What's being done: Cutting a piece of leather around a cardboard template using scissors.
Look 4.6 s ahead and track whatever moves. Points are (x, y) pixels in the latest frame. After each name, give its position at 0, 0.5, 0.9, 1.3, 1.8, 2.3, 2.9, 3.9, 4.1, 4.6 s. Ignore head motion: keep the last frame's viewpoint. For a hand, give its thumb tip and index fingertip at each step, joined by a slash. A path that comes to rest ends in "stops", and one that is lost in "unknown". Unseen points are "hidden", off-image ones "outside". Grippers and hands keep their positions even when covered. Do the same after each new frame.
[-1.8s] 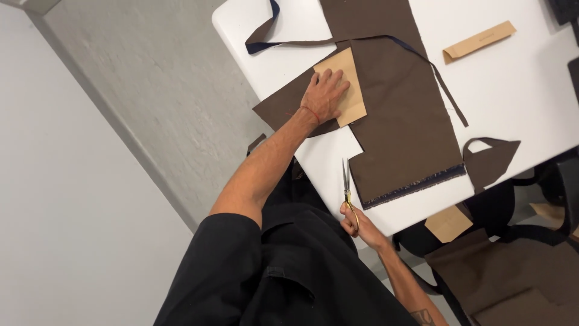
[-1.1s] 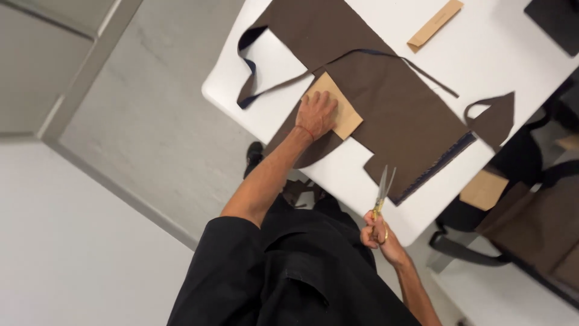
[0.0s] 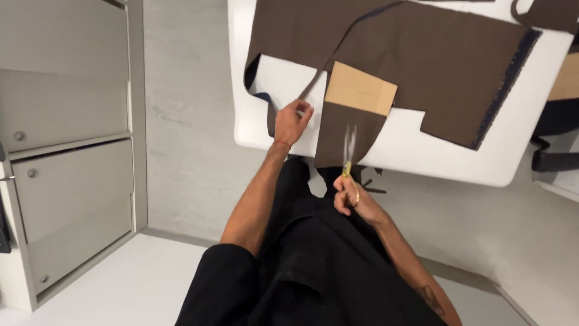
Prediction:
gold-handled scissors: (347, 168) (317, 146) (320, 158) (336, 162) (342, 188) (342, 184) (362, 187) (314, 134) (313, 128) (314, 132)
left hand: (312, 108)/(307, 108) (307, 89)/(305, 88) (310, 14)/(306, 13) (329, 21)/(324, 18) unknown
right hand: (349, 178)/(341, 193) (305, 157)/(305, 170) (309, 168)/(305, 180) (325, 172)/(321, 185) (335, 196)/(325, 203) (341, 193)/(326, 202) (362, 200)/(348, 208) (308, 140)/(304, 157) (307, 134)/(304, 150) (312, 140)/(302, 153)

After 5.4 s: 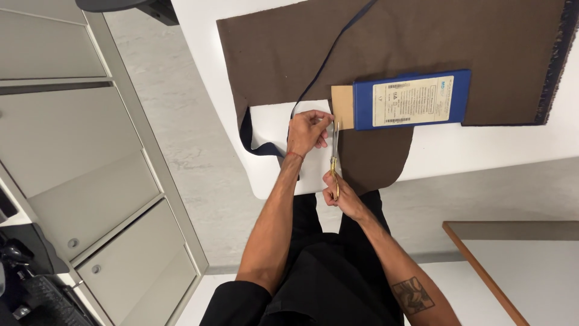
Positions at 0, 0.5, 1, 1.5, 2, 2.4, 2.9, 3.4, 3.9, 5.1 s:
gold-handled scissors: (334, 161) (335, 159) (335, 153) (335, 148) (335, 146) (335, 146) (335, 140) (336, 137) (336, 133) (336, 122)
right hand: (330, 175)/(328, 186) (331, 172)/(330, 183) (331, 167)/(333, 179) (333, 162)/(333, 175) (332, 161)/(332, 172) (332, 159)/(334, 172) (331, 156)/(335, 168) (330, 153)/(334, 165) (328, 149)/(333, 161) (330, 135)/(329, 149)

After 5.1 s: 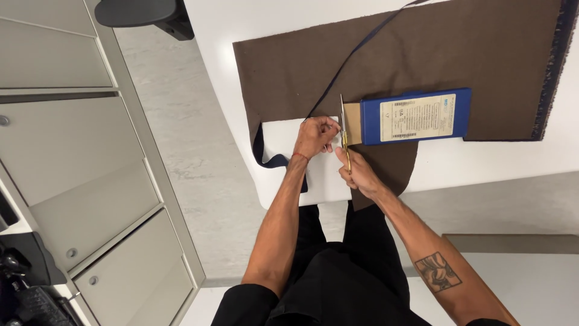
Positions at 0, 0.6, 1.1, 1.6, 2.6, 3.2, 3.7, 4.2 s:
gold-handled scissors: (345, 136) (344, 131) (345, 137) (413, 194) (359, 168) (295, 159) (304, 203) (271, 176)
long thin leather strip: (309, 115) (309, 115) (309, 115) (319, 91) (278, 167) (278, 179) (280, 188) (277, 185)
left hand: (336, 127)/(337, 129) (336, 127)/(337, 129) (325, 116)/(325, 117) (320, 110)/(320, 89) (236, 162)/(236, 163) (268, 173)/(249, 163) (257, 179)/(252, 171) (254, 174)/(263, 175)
right hand: (339, 148)/(337, 162) (338, 143)/(333, 156) (344, 150)/(346, 165) (405, 203)/(396, 209) (367, 180)/(375, 192) (296, 169)/(323, 177) (306, 209)/(333, 212) (275, 186)/(298, 186)

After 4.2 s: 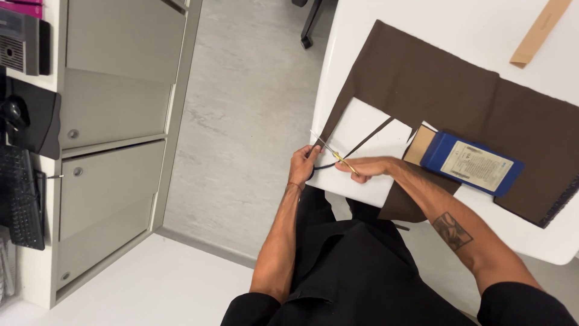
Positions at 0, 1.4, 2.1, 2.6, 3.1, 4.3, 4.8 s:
gold-handled scissors: (336, 155) (416, 248) (426, 279) (434, 297) (433, 281) (363, 182) (370, 153)
long thin leather strip: (318, 168) (364, 234) (394, 249) (399, 231) stops
left hand: (318, 147)/(322, 152) (399, 260)/(404, 256) (356, 260)/(359, 243) (347, 241)/(348, 223) (388, 209)/(393, 199) (394, 126)/(412, 114) (405, 151)/(415, 155)
right hand: (338, 165)/(352, 175) (395, 262)/(389, 244) (415, 271)/(413, 274) (433, 291)/(416, 289) (431, 278)/(411, 271) (361, 186)/(340, 188) (371, 154)/(350, 144)

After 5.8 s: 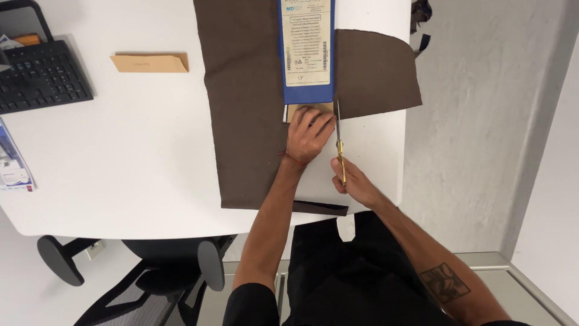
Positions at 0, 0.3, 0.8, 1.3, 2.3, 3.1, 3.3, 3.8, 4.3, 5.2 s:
gold-handled scissors: (340, 146) (339, 146) (339, 143) (337, 139) (339, 133) stops
blue box with label: (307, 43) (307, 43) (307, 43) (307, 43) (307, 43) (307, 43) (307, 43) (307, 43) (275, 19) (210, 72)
wide tan cardboard template: (310, 109) (310, 109) (310, 109) (310, 109) (310, 109) (310, 109) (310, 109) (310, 109) (310, 109) (316, 78)
left hand: (330, 124)/(332, 118) (330, 124)/(332, 118) (330, 123)/(332, 117) (331, 124)/(332, 118) (331, 125)/(332, 119) (332, 128)/(334, 120) (332, 127)/(334, 120) (327, 88)/(303, 60) (308, 69)/(261, 28) (310, 99)/(313, 61)
right hand: (334, 160)/(338, 176) (333, 159)/(341, 174) (332, 156)/(338, 171) (328, 152)/(333, 168) (329, 145)/(332, 162) (334, 139)/(337, 157) stops

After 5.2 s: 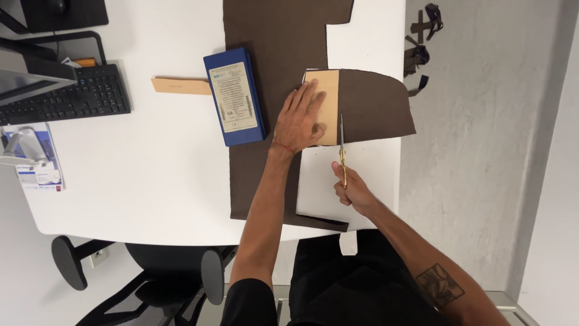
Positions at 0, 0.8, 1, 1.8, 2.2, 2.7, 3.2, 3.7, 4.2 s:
gold-handled scissors: (343, 153) (342, 152) (344, 151) (342, 151) (343, 144) (343, 142) (343, 135) (342, 129) (341, 122)
wide tan cardboard template: (323, 107) (293, 105) (291, 147) stops
left hand: (317, 124)/(321, 93) (290, 141)/(301, 126) (295, 184)/(296, 169) (351, 164)/(346, 142) (346, 162)/(345, 142) (345, 163)/(343, 143) (349, 165)/(343, 143) (350, 166)/(342, 149) (353, 168)/(341, 153)
right hand: (335, 162)/(341, 178) (336, 161)/(343, 179) (340, 159)/(344, 179) (336, 161)/(337, 177) (338, 154)/(332, 170) (338, 152)/(329, 166) (339, 144)/(332, 162) (337, 139)/(337, 158) (335, 134)/(337, 152)

